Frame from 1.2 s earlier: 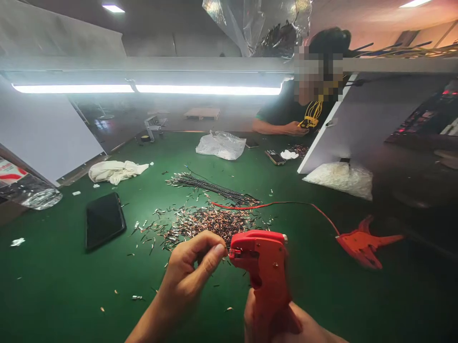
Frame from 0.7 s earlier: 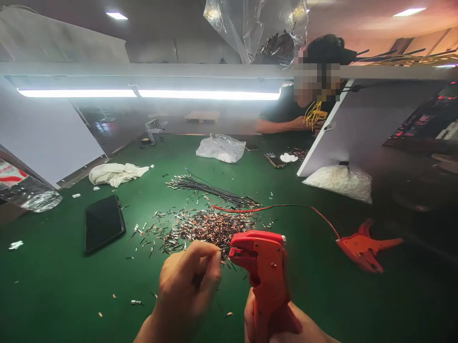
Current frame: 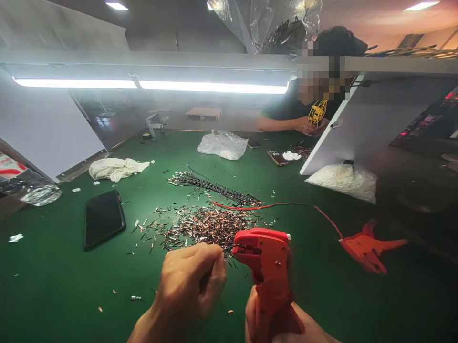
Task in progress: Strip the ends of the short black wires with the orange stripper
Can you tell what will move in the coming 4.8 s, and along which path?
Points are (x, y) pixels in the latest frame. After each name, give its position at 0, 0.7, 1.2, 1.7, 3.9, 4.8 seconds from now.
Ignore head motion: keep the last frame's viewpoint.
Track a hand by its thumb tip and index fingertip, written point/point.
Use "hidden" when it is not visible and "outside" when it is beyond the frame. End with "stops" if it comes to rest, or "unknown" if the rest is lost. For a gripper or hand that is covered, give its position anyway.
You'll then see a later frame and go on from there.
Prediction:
orange wire stripper: (270, 270) (269, 273) (267, 274) (267, 275) hidden (260, 249)
short black wire: (225, 253) (228, 252) (223, 255) (228, 257) (223, 255) (228, 241)
left hand: (215, 253)/(223, 269) (215, 252)/(226, 261) (213, 252)/(212, 284) (216, 259)/(220, 280) (214, 249)/(214, 269) (211, 243)/(223, 248)
right hand: outside/(252, 330) outside/(257, 337) outside outside/(256, 326) unknown

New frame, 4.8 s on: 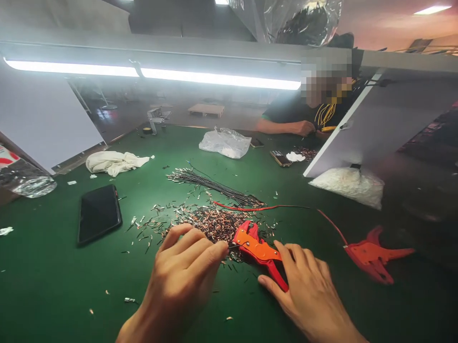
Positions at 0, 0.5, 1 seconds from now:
short black wire: (231, 246) (245, 256) (249, 257)
left hand: (213, 247)/(225, 253) (227, 269)/(241, 266) (234, 255)/(240, 268)
right hand: (264, 270)/(274, 245) (262, 256)/(252, 262) (262, 256)/(259, 254)

